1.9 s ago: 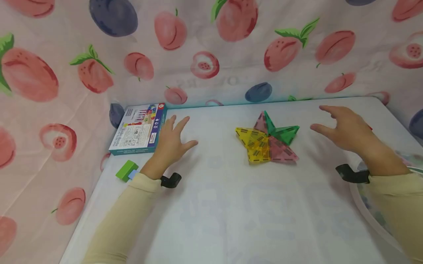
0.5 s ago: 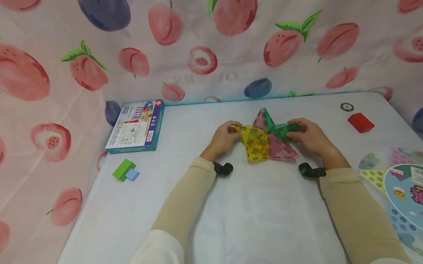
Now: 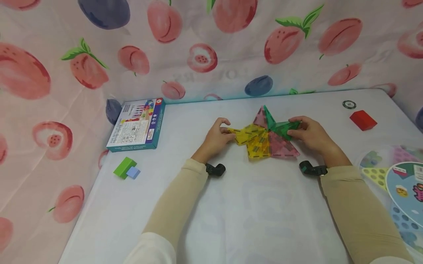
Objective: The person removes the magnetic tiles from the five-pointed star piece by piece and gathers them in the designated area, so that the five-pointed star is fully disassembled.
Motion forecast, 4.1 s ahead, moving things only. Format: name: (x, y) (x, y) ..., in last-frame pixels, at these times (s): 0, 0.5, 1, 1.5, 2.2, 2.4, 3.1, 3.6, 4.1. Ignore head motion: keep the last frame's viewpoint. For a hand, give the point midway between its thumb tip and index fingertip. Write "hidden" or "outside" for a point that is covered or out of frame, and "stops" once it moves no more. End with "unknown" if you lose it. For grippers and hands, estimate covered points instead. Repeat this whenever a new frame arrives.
yellow triangular magnetic tile: (231, 131) (184, 146) (179, 145) (176, 143) (172, 142) (172, 142) (172, 142) (172, 142) hidden
yellow triangular magnetic tile: (251, 130) (251, 130) (251, 130) (251, 130) (251, 129) (252, 129) (252, 127) (232, 131) (201, 136)
left hand: (233, 130) (187, 132) (187, 147) (195, 137) (249, 130) (248, 129) (246, 129) (226, 129) (200, 130)

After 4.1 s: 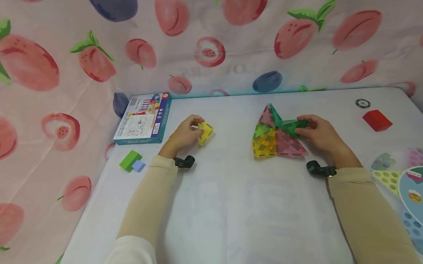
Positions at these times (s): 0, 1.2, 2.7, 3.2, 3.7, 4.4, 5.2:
yellow triangular magnetic tile: (206, 132) (193, 133) stops
yellow triangular magnetic tile: (260, 141) (260, 141) (260, 141) (260, 141) (256, 138) (253, 136) (191, 162)
green triangular magnetic tile: (292, 130) (291, 130) (292, 131) (295, 135) (295, 143) stops
green triangular magnetic tile: (293, 123) (292, 123) (293, 123) (295, 129) (294, 135) stops
left hand: (206, 127) (188, 134) (251, 148) (252, 145) (249, 138) (244, 136) (190, 166)

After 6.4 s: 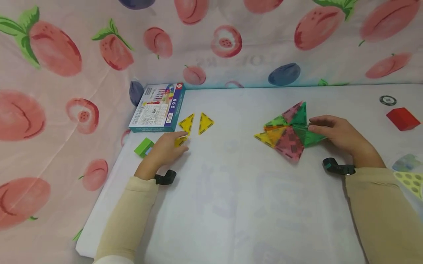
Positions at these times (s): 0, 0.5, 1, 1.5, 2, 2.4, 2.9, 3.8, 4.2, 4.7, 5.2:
yellow triangular magnetic tile: (268, 138) (271, 136) (276, 138) (233, 150) (197, 155) (195, 154) (188, 150) stops
pink triangular magnetic tile: (286, 146) (286, 146) (286, 146) (286, 146) (286, 146) (286, 146) (286, 146) (289, 147) (279, 139) (269, 138) (270, 137)
green triangular magnetic tile: (309, 137) (310, 138) (311, 139) (310, 138) (308, 138) (308, 138) (308, 138) (286, 148) stops
green triangular magnetic tile: (309, 129) (313, 129) (315, 128) (313, 131) (304, 133) (303, 132) (304, 132) (305, 140) stops
multicolored magnetic tile star: (291, 129) (292, 129) (292, 131) (290, 131) (289, 130) (289, 130) (289, 130) (291, 132) (291, 134) (285, 136) (286, 136)
left hand: (191, 141) (268, 137) (273, 138) (231, 148) (200, 153) (204, 153) (197, 149) (282, 142) (280, 137) (262, 134) (264, 135)

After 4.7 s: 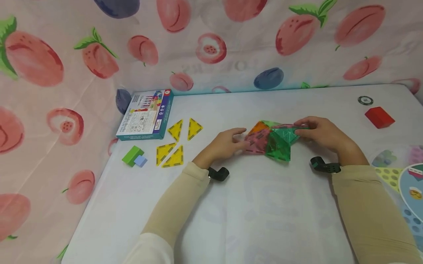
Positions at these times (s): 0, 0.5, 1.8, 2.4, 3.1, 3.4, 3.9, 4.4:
pink triangular magnetic tile: (255, 140) (255, 139) (219, 119) (214, 111) (209, 111) stops
left hand: (250, 137) (252, 137) (219, 116) (215, 110) (244, 141) (251, 147) (257, 145) (253, 150)

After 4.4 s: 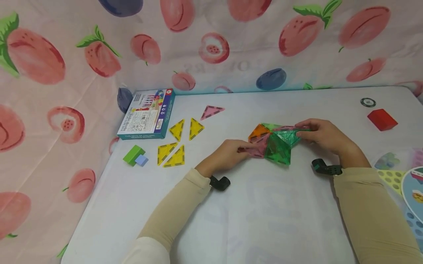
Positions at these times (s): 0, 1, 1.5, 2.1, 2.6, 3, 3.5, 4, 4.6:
pink triangular magnetic tile: (256, 150) (222, 126) (223, 123) (221, 118) stops
green triangular magnetic tile: (274, 150) (274, 150) (274, 150) (274, 150) (274, 150) (267, 149) (258, 146) (255, 144) (256, 143)
left hand: (255, 151) (219, 127) (225, 125) (224, 122) (254, 141) (265, 143) (256, 143) (255, 141) (254, 137)
right hand: (297, 130) (297, 130) (297, 130) (296, 130) (296, 130) (298, 134) (288, 135) (282, 134) (279, 134)

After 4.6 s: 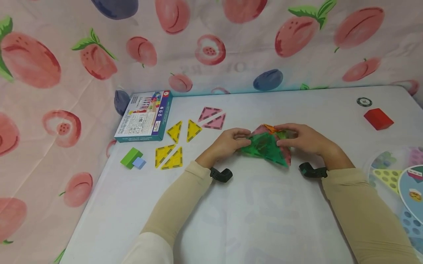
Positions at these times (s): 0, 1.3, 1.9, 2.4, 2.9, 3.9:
green triangular magnetic tile: (253, 144) (231, 146) (212, 158) (207, 157) (205, 140) (205, 136)
left hand: (251, 138) (229, 144) (212, 158) (203, 158) (203, 144) (247, 154)

